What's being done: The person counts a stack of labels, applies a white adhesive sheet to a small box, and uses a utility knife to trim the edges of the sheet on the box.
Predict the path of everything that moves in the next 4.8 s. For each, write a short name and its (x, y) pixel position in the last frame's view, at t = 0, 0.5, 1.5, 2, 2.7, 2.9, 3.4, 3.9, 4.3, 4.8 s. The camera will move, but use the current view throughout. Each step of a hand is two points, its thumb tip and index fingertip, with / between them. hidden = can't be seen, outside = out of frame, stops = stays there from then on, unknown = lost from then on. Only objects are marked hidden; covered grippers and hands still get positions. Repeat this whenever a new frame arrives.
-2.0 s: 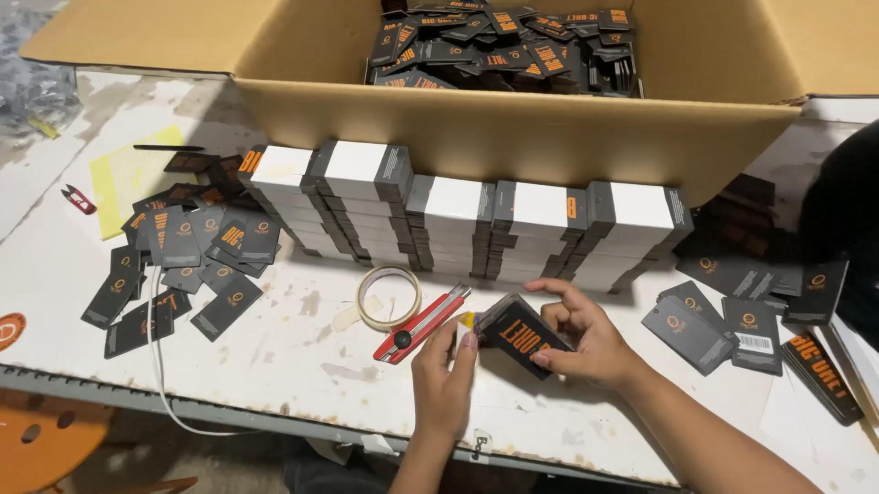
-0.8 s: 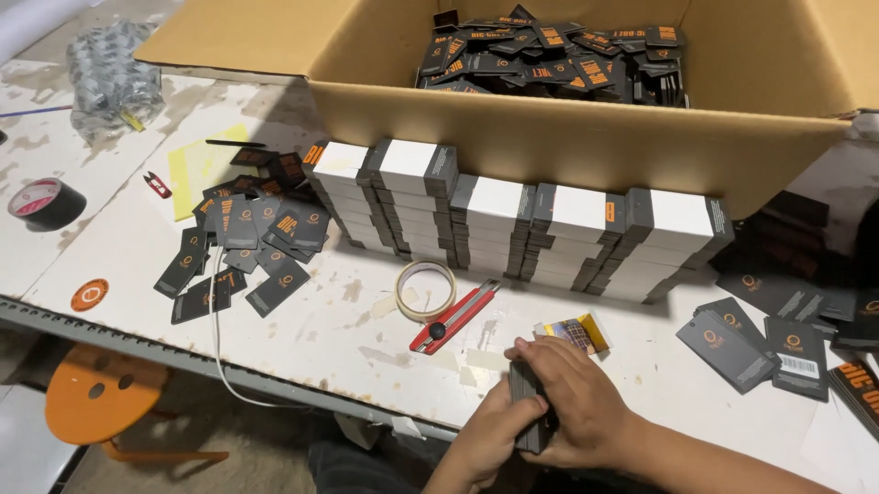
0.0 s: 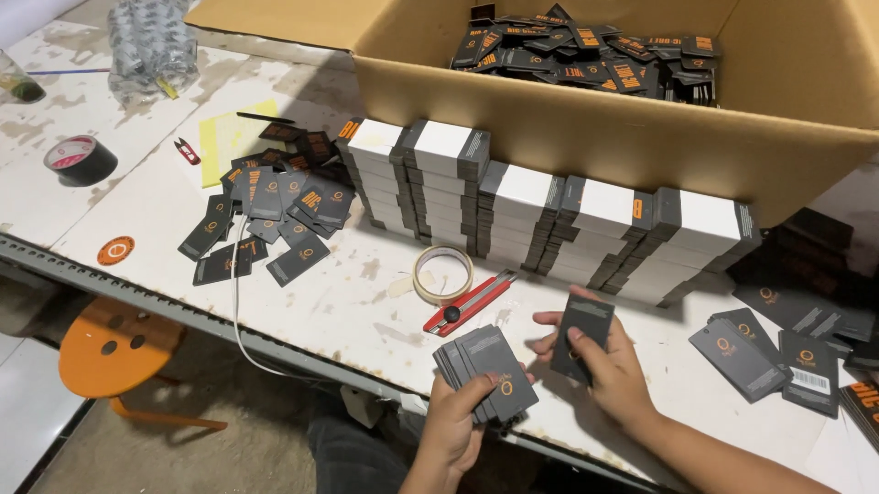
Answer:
stack of black labels: (490, 376) (491, 380) (514, 379) (518, 376) (501, 369) (522, 375) (505, 374) (506, 374) (533, 369) (530, 373)
left hand: (495, 376)/(479, 345) (498, 375)/(487, 351) (504, 383)/(496, 364) (498, 379)/(488, 367) (500, 364)/(500, 347) (525, 376)/(513, 352) (516, 373)/(504, 349) (504, 363)/(512, 342) (498, 374)/(501, 357) (524, 375)/(520, 354)
right hand: (575, 331)/(569, 294) (563, 337)/(576, 280) (528, 387)/(533, 306) (525, 387)/(541, 300) (561, 332)/(571, 281) (541, 392)/(544, 299) (559, 343)/(572, 287) (559, 341)/(565, 282) (534, 377)/(546, 297) (526, 404)/(542, 301)

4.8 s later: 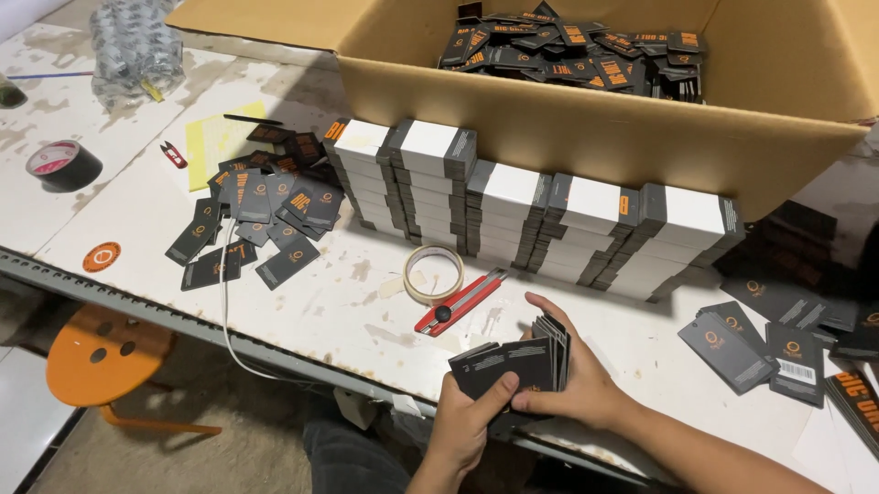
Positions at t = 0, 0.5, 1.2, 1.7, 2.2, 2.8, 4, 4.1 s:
stack of black labels: (519, 372) (522, 369) (525, 368) (557, 348) (576, 336) (564, 350) (457, 426) (452, 440)
left hand: (513, 374)/(509, 353) (510, 370)/(506, 354) (508, 372)/(500, 357) (501, 374)/(472, 370) (487, 361)/(493, 363) (480, 356)/(512, 346) (488, 436)/(468, 359) (478, 420)/(475, 365)
right hand: (516, 403)/(531, 300) (543, 393)/(539, 293) (514, 410)/(528, 302) (534, 378)/(538, 288) (550, 343)/(563, 278) (537, 365)/(548, 291) (453, 488)/(450, 345) outside/(440, 362)

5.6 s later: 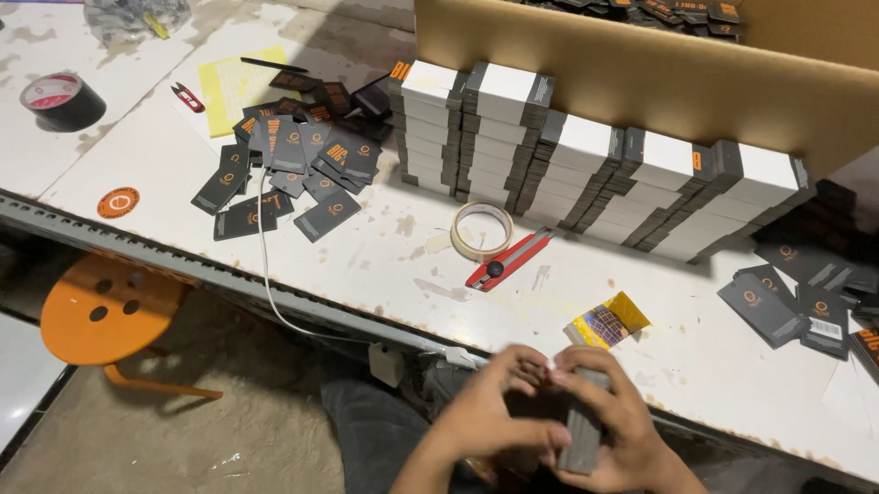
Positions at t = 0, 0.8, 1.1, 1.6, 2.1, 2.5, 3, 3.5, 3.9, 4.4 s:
stack of black labels: (582, 423) (673, 342) (669, 338) (665, 341) (662, 342) (663, 343) (673, 333) (668, 327) (667, 327) (684, 328)
left hand: (562, 440)/(547, 370) (382, 132)/(364, 109) (387, 124)/(371, 104) (393, 118)/(360, 87) (391, 118)/(373, 97) (381, 116)/(356, 102) (374, 108)/(364, 97) (385, 107)/(379, 90) (371, 88)/(369, 64) (350, 123)/(331, 104)
right hand: (544, 455)/(554, 377) (635, 348)/(673, 299) (630, 345)/(666, 298) (626, 348)/(661, 299) (622, 350)/(653, 298) (623, 349)/(657, 296) (627, 347)/(659, 297) (618, 344)/(655, 290) (620, 345)/(655, 287) (640, 351)/(714, 276)

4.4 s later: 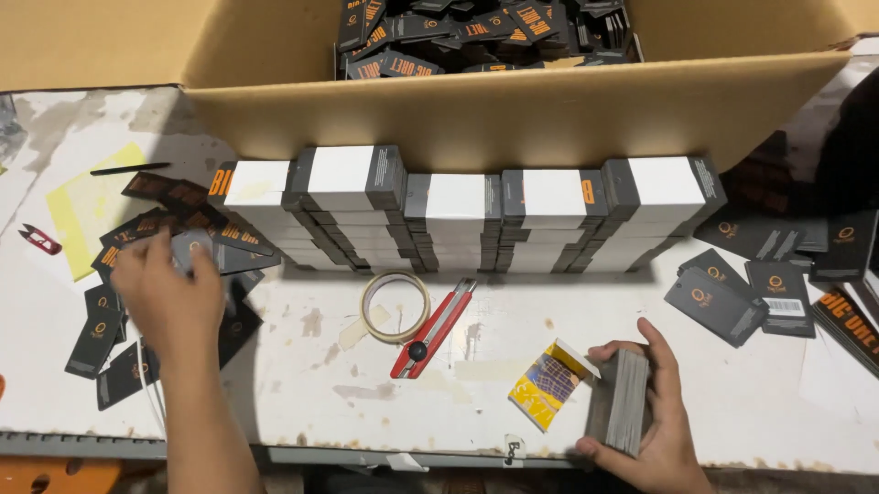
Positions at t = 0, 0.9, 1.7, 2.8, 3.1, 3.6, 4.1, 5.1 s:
stack of black labels: (621, 401) outside outside (475, 436) (485, 432) (487, 431) (481, 435) (478, 438)
white and yellow wrapping sheet: (552, 383) (552, 383) (552, 383) (552, 383) (552, 383) (562, 410) (515, 469) (506, 481)
left hand: (195, 249)/(167, 233) outside outside/(487, 438) (468, 453)/(456, 446) (474, 451)/(465, 426) (479, 451)/(466, 427) (478, 457)/(464, 427) (478, 464)/(434, 388)
right hand: (579, 441)/(641, 323) outside/(558, 474) outside (497, 432)/(494, 417) (536, 444)/(576, 361) (563, 409)/(589, 398) (524, 473)/(505, 482) outside

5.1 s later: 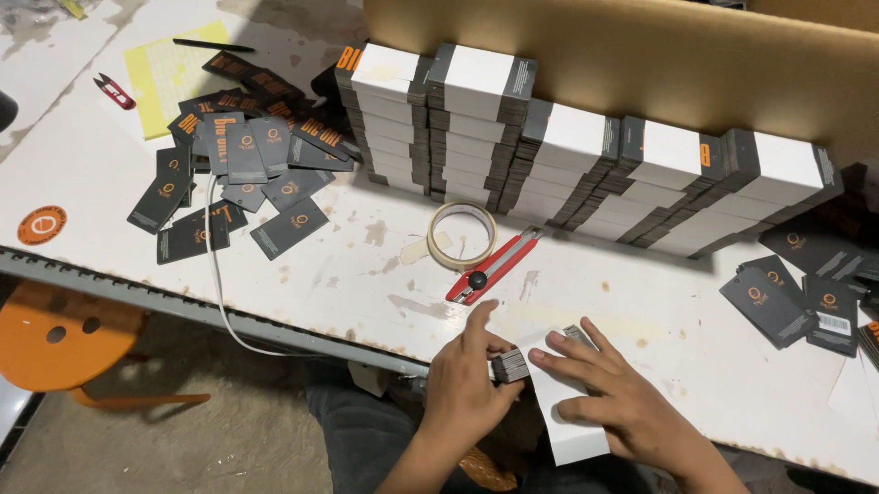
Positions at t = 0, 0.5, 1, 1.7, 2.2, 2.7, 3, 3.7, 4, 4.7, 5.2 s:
stack of black labels: (538, 357) (536, 358) (536, 360) (534, 360) (536, 361) (517, 370) (532, 366) (562, 357) (575, 374) (605, 488) outside
white and yellow wrapping sheet: (566, 395) (570, 394) (550, 378) (541, 367) (551, 369) (550, 404) (552, 379) (570, 377) (586, 390) outside outside
left hand: (522, 387)/(497, 308) (515, 377)/(528, 341) (516, 385)/(520, 328) (527, 388)/(530, 345) (549, 372)/(534, 347) (529, 373)/(509, 363) (545, 376)/(514, 369) (530, 384)/(524, 386) (571, 402)/(562, 390) outside/(594, 489) outside
right hand: (584, 419)/(561, 417) (627, 387)/(573, 368) (539, 367)/(530, 340) (535, 359)/(536, 341) (553, 436)/(539, 304) (489, 294)/(490, 253) (541, 257)/(557, 286) (641, 342)/(635, 366) (637, 408)/(610, 351) (592, 454)/(618, 461) outside

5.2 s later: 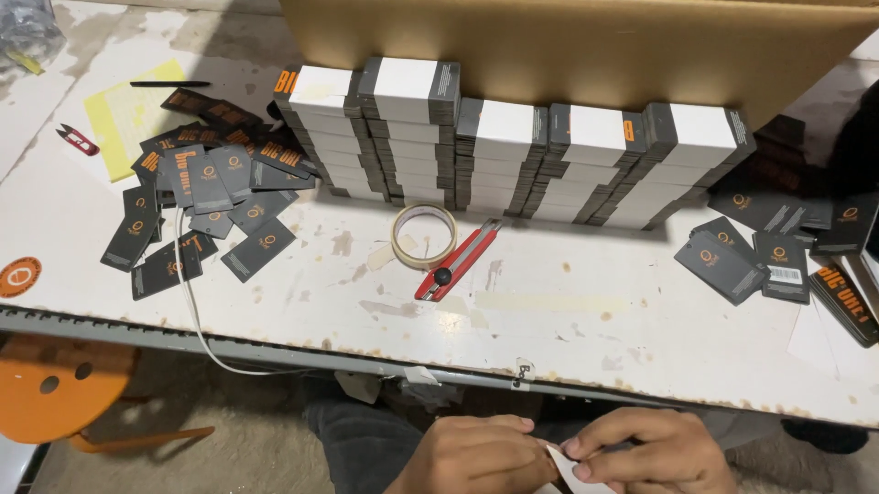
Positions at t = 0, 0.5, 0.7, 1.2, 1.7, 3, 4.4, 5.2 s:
stack of black labels: (556, 475) (558, 415) (551, 360) (538, 349) (532, 331) (541, 338) stops
white and yellow wrapping sheet: (571, 473) (561, 420) (554, 365) (540, 349) (533, 327) (539, 335) (551, 338) (540, 337)
left hand: (532, 484)/(546, 473) (524, 431)/(540, 388) (530, 361)/(534, 344) (546, 359)/(521, 312) (536, 337)/(540, 329) (550, 348)/(546, 337) (554, 353)/(552, 343) (550, 359)/(544, 347)
right hand: (604, 482)/(579, 474) (551, 441)/(554, 390) (549, 384)/(545, 339) (548, 372)/(537, 329) (547, 336)/(540, 324) (551, 346)/(539, 327) (561, 339)/(547, 327) (552, 364)/(557, 352)

